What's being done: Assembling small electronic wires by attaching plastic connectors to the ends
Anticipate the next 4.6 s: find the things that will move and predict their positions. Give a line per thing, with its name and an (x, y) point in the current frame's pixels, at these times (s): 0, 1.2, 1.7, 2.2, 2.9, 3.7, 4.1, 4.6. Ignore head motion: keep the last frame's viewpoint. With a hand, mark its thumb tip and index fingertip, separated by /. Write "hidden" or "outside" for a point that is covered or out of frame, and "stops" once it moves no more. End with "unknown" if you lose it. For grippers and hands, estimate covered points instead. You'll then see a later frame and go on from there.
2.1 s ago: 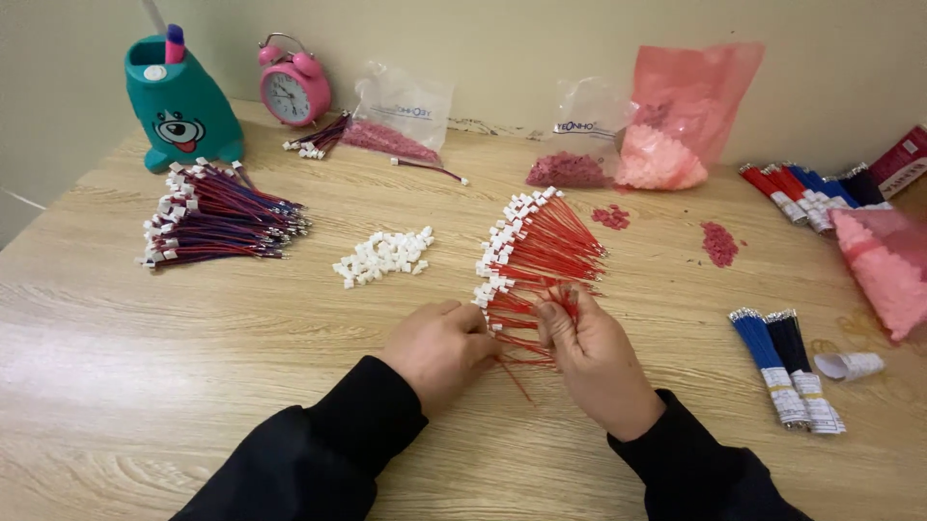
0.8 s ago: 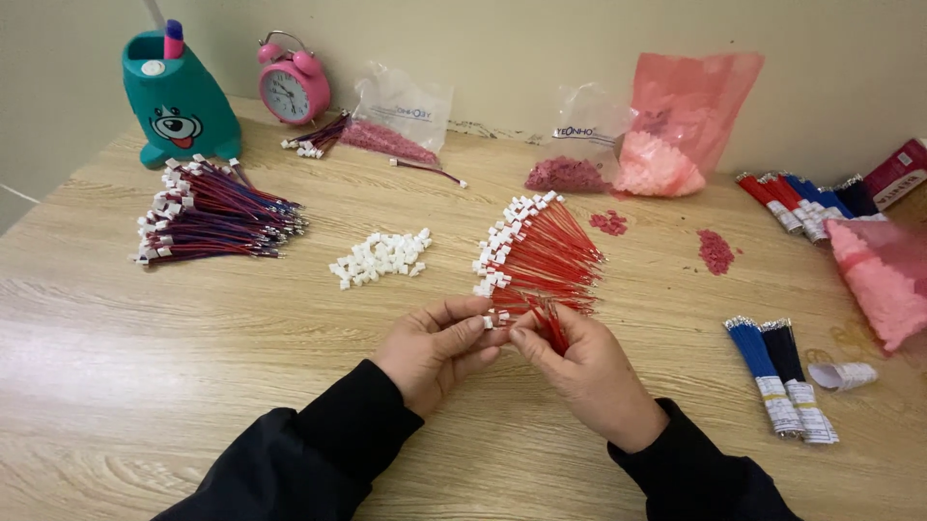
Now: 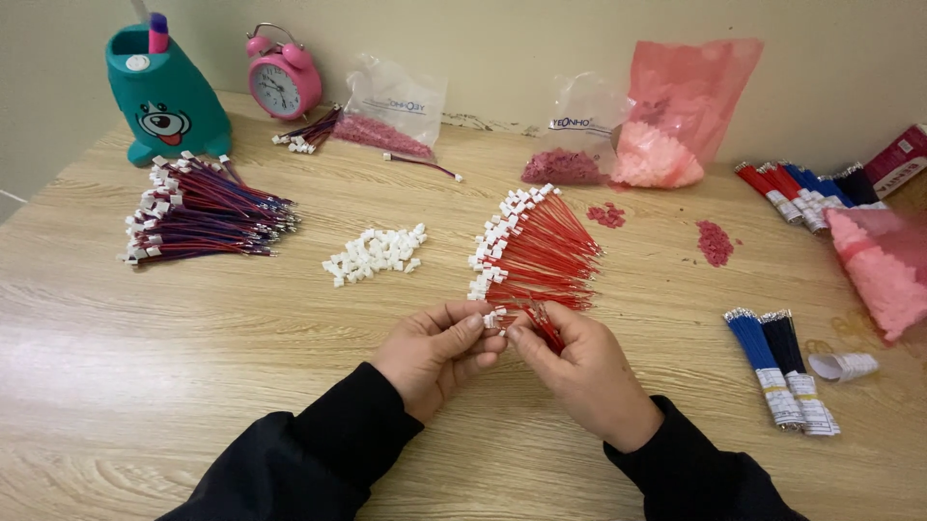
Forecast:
bunch of red wires: (545, 326) (565, 314) (558, 314) (546, 322) (549, 328) (545, 335) (535, 340) (590, 294)
white plastic connector: hidden hidden hidden hidden (491, 329) (494, 330) (500, 334) (484, 312)
left hand: (480, 324)/(487, 311) (483, 316)/(489, 312) (418, 271)/(408, 268) (468, 310)/(470, 305) (483, 326)/(495, 319) (486, 327)/(496, 319) (493, 328)/(504, 326) (485, 317)/(487, 303)
right hand: (513, 333)/(509, 333) (539, 305)/(528, 311) (536, 308)/(536, 321) (522, 318)/(523, 333) (512, 334)/(514, 338) (517, 341)/(515, 342) (512, 345)/(500, 335) (571, 287)/(550, 290)

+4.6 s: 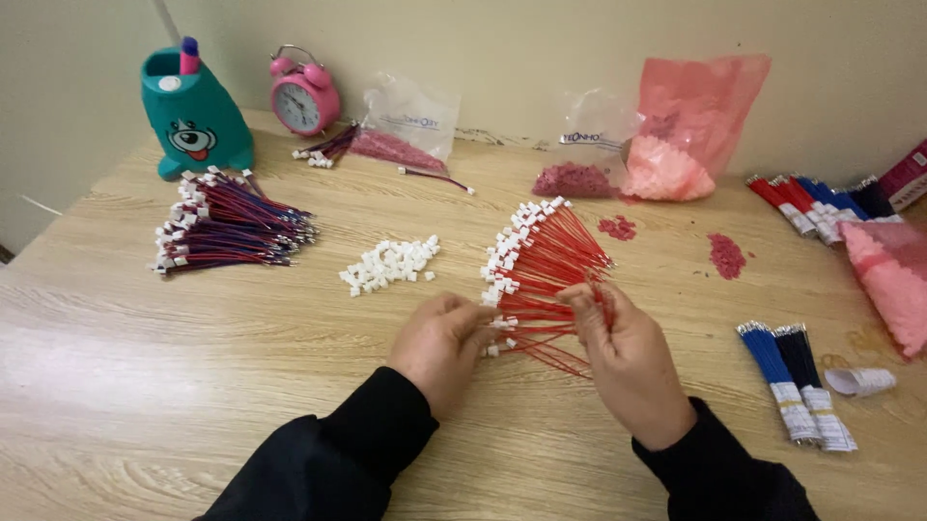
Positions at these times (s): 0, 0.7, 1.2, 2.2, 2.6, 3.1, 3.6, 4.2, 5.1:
bunch of red wires: (600, 304) (556, 328) (547, 342) (550, 341) (548, 342) (546, 354) (541, 358) (568, 335) (563, 337)
white plastic connector: hidden hidden (510, 343) (496, 327) (499, 330) (502, 335) (511, 342) (505, 329) hidden
left hand: (496, 326)/(498, 313) (458, 293)/(458, 292) (503, 334)/(504, 334) (489, 324)/(496, 319) (492, 328)/(502, 326) (497, 330)/(502, 328) (503, 334)/(505, 336) (498, 328)/(499, 326) (432, 273)/(435, 276)
right hand: (581, 297)/(561, 300) (536, 327)/(541, 350) (518, 345)/(518, 339) (525, 341)/(519, 341) (524, 347)/(520, 341) (533, 363)/(528, 346) (527, 363)/(523, 350) (551, 320)/(533, 322) (542, 327)/(545, 334)

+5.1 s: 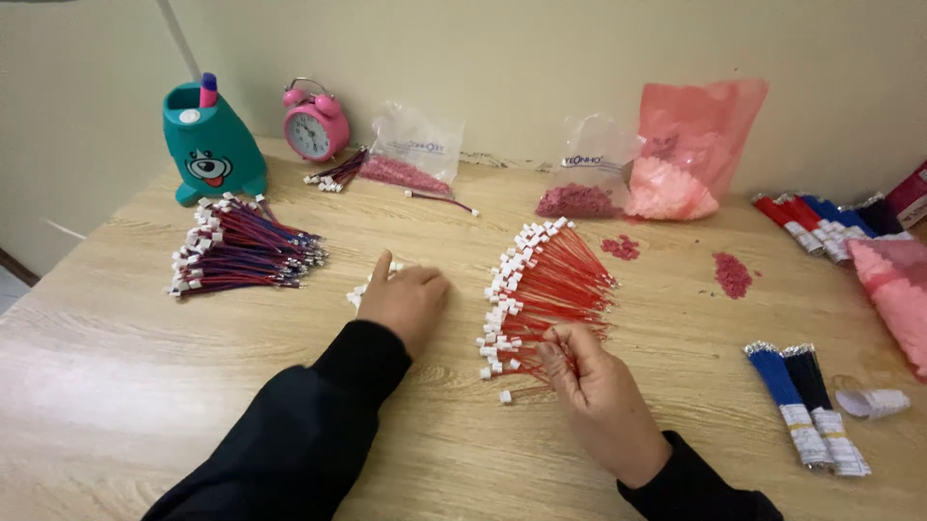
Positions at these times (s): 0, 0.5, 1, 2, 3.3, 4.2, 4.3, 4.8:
bunch of red wires: (565, 359) (550, 376) (550, 376) (550, 372) (549, 374) (550, 373) (548, 374) (543, 384)
white plastic connector: hidden hidden hidden hidden (494, 354) (504, 360) stops
left hand: (436, 294)/(440, 297) (440, 336)/(438, 317) (448, 327)/(441, 335) (501, 360)/(508, 357) (489, 353)/(488, 348) (496, 359)/(500, 357) stops
right hand: (544, 350)/(547, 356) (523, 371)/(525, 359) (519, 371)/(521, 367) (518, 373)/(516, 363) (522, 371)/(512, 366) (523, 374)/(525, 375) (526, 379)/(525, 371) (517, 382)/(521, 385)

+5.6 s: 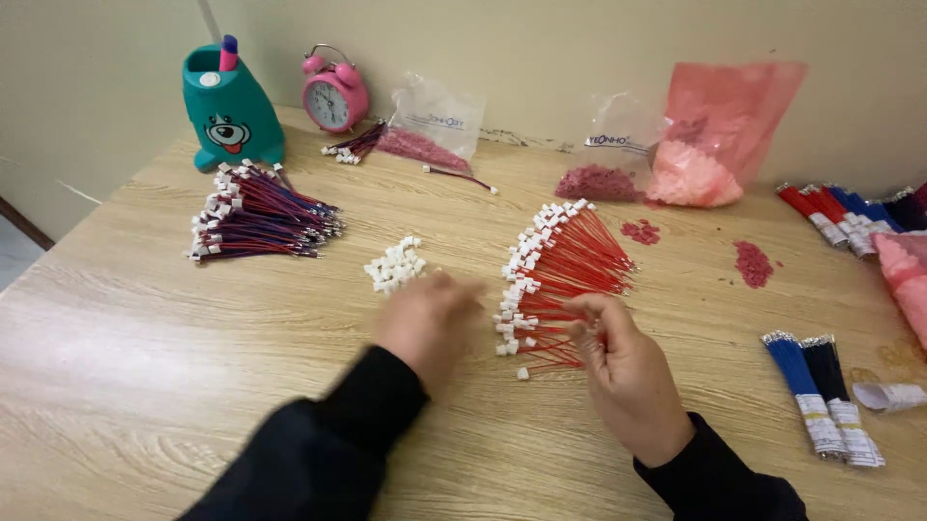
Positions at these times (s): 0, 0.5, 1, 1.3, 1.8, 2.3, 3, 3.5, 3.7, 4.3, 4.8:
bunch of red wires: (595, 333) (574, 345) (573, 345) (572, 348) (567, 351) (572, 351) (577, 350) (575, 350) (572, 352) (562, 362) (592, 332)
left hand: (475, 315)/(488, 286) (451, 321)/(439, 300) (447, 312)/(450, 307) (466, 305)/(472, 295) (519, 349)/(528, 338) (522, 352)/(524, 341) (508, 345)/(508, 315) (506, 342)/(520, 330) (506, 340)/(519, 330) (510, 338)/(520, 330) (516, 333)/(524, 328)
right hand: (574, 327)/(567, 310) (555, 336)/(556, 337) (550, 338)/(550, 337) (546, 340)/(543, 346) (538, 348)/(532, 354) (537, 348)/(533, 346) (542, 344)/(532, 340) (544, 347)/(537, 341) (544, 348)/(538, 344) (538, 358)/(536, 351) (579, 319)/(563, 313)

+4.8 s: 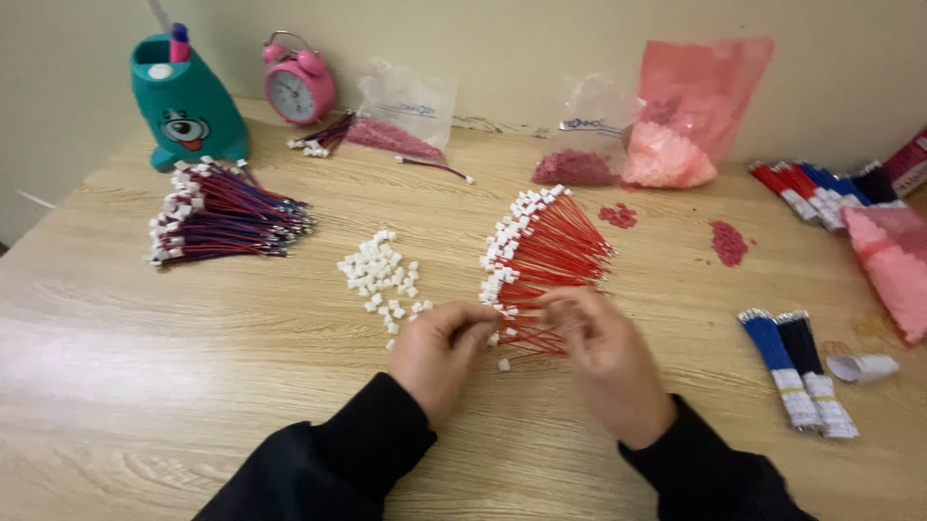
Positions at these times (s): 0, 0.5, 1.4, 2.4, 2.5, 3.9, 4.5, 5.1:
bunch of red wires: (568, 321) (563, 305) (555, 335) (545, 340) (549, 340) (550, 341) (547, 341) (538, 351)
left hand: (493, 326)/(501, 320) (401, 285)/(406, 281) (432, 313)/(418, 305) (498, 338)/(499, 335) (497, 336)/(500, 334) (483, 321)/(494, 332) (487, 324)/(492, 336) (498, 328)/(503, 340)
right hand: (554, 309)/(538, 304) (553, 312)/(556, 317) (527, 332)/(525, 329) (514, 343)/(512, 337) (517, 340)/(517, 341) (519, 342)/(513, 334) (520, 344)/(514, 337) (515, 351)/(512, 352)

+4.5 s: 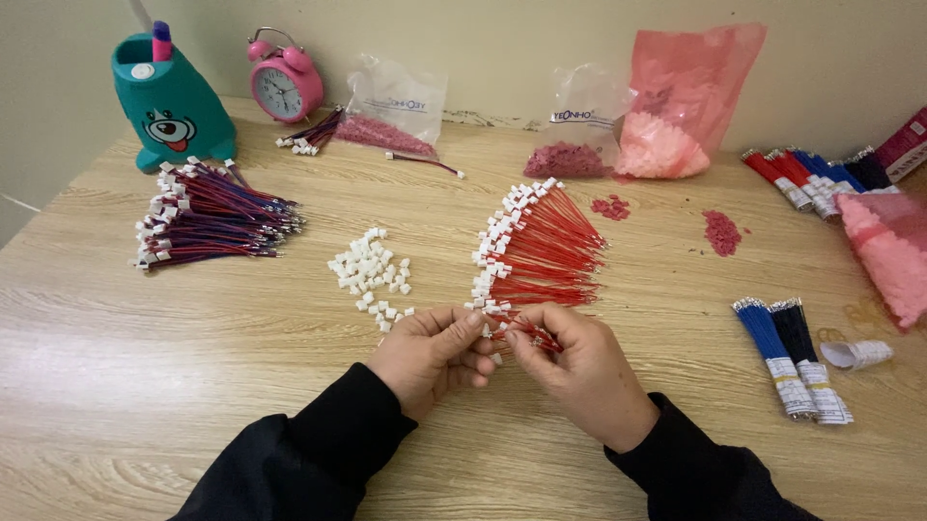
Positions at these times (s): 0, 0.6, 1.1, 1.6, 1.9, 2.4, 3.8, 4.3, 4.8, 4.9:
bunch of red wires: (540, 336) (532, 345) (558, 320) (545, 327) (545, 333) (544, 334) (539, 340) (538, 340) (547, 339) (549, 339)
left hand: (480, 319)/(486, 331) (491, 323)/(497, 335) (403, 281)/(405, 273) (411, 291)/(404, 284) (466, 308)/(466, 310) (413, 284)/(409, 279) (438, 326)/(423, 309) (435, 307)/(429, 307) (473, 314)/(487, 308) (472, 313)/(485, 308)
right hand: (513, 339)/(507, 332) (508, 346)/(505, 347) (532, 315)/(531, 300) (521, 322)/(520, 325) (517, 329)/(511, 323) (517, 329)/(513, 327) (513, 336)/(507, 331) stops

